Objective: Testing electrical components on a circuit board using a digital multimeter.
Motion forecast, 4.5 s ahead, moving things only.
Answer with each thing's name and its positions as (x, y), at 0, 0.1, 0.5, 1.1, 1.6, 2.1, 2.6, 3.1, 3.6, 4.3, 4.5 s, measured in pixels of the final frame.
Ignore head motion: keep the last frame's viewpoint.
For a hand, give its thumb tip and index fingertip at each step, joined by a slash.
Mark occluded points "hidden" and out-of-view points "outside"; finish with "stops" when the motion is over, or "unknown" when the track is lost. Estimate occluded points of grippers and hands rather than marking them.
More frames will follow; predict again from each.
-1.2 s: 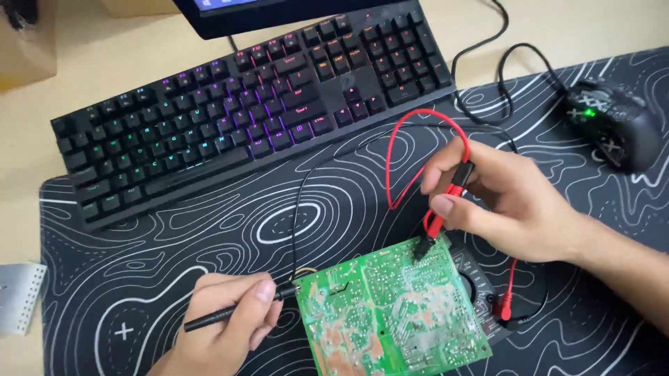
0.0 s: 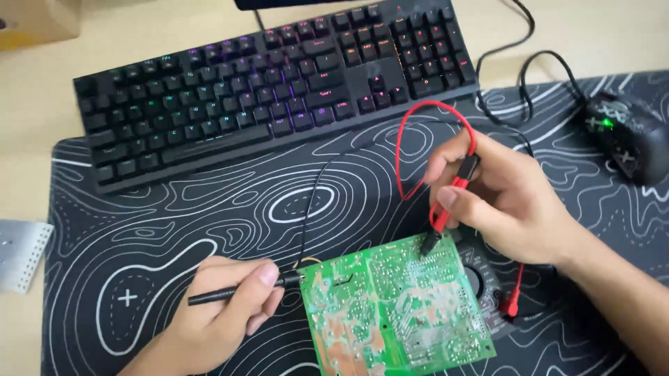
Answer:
red multimeter probe: (451, 202) (452, 205) (456, 209) (463, 215) (475, 210) (476, 246) (487, 227) (490, 212) (467, 216) (480, 207) (488, 202)
left hand: (270, 267)/(270, 321) (269, 266)/(270, 320) (270, 269)/(262, 323) (272, 269)/(267, 323) (274, 268)/(262, 324) (277, 266)/(249, 319) (277, 269)/(253, 322) stops
right hand: (439, 191)/(433, 182) (443, 190)/(435, 180) (453, 192)/(447, 181) (461, 196)/(460, 185) (471, 196)/(469, 187) (441, 255)/(457, 230) (452, 243)/(505, 204) (453, 233)/(474, 178) (439, 240)/(456, 187) (451, 228)/(469, 180) (460, 222)/(475, 177)

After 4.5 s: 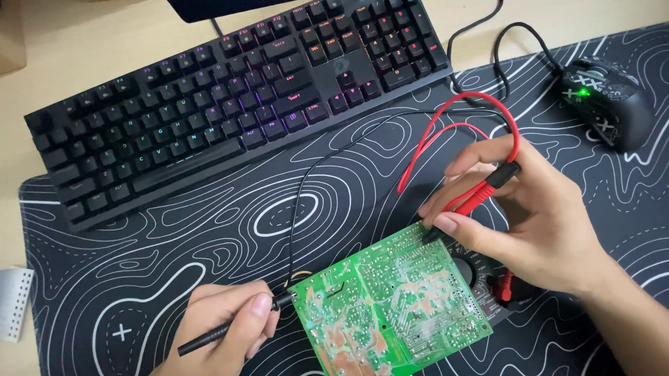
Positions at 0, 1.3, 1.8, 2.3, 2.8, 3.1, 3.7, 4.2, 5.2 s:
red multimeter probe: (470, 202) (480, 188) (483, 194) (471, 237) (462, 235) (468, 227) (477, 219) (486, 216) (463, 237)
left hand: (267, 295)/(252, 349) (262, 283)/(261, 344) (262, 292)/(263, 345) (264, 297)/(258, 346) (264, 298)/(261, 346) (264, 296)/(258, 347) (265, 298)/(253, 348) (264, 298)/(261, 347) (265, 298)/(268, 345)
right hand: (445, 224)/(455, 177) (455, 211)/(463, 163) (456, 218)/(469, 169) (456, 253)/(463, 229) (448, 246)/(455, 220) (452, 239)/(461, 214) (458, 230)/(470, 210) (467, 227)/(478, 206) (448, 245)/(456, 229)

